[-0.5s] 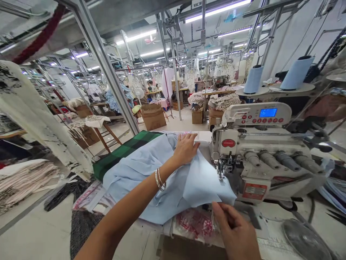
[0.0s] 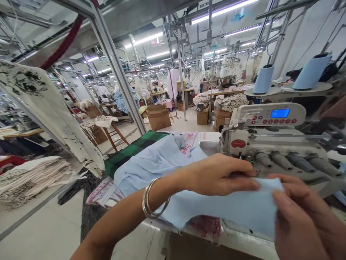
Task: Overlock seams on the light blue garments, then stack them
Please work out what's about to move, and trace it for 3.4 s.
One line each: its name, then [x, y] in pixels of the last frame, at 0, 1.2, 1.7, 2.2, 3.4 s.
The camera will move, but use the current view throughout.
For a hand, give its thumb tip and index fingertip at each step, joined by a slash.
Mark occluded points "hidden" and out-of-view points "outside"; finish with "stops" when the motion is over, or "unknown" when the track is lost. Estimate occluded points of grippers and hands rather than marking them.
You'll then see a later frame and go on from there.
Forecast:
light blue garment: [195, 195] [183, 177] stops
left hand: [258, 190]/[257, 195] [218, 180]/[218, 185] [227, 191]/[229, 183] [233, 192]/[238, 175] [227, 196]/[236, 197]

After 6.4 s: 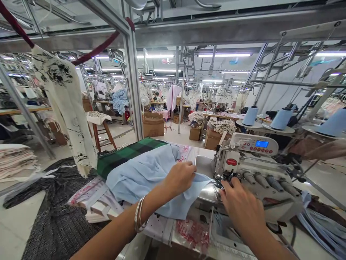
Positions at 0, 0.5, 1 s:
light blue garment: [159, 182] [160, 186] [165, 190]
red-handled thread snips: [221, 186] [244, 210] outside
left hand: [193, 174]/[193, 177] [187, 219]/[186, 224] [186, 248]/[194, 249]
right hand: [226, 190]/[224, 188] [236, 212]/[239, 206] outside/[204, 257]

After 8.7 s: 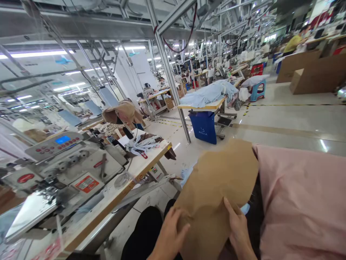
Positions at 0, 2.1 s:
brown paper sheet: [217, 194] [191, 163]
left hand: [187, 224]/[187, 212] [136, 136]/[135, 137]
right hand: [225, 198]/[223, 198] [137, 169]/[135, 164]

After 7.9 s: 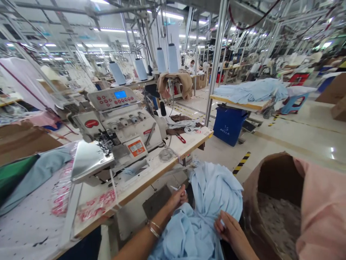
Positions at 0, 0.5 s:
bundle of light blue garments: [201, 215] [204, 207]
light blue fabric strip: [176, 190] [199, 199]
left hand: [188, 180]/[183, 192] [205, 206]/[204, 212]
right hand: [220, 206]/[218, 223] [200, 198]/[198, 195]

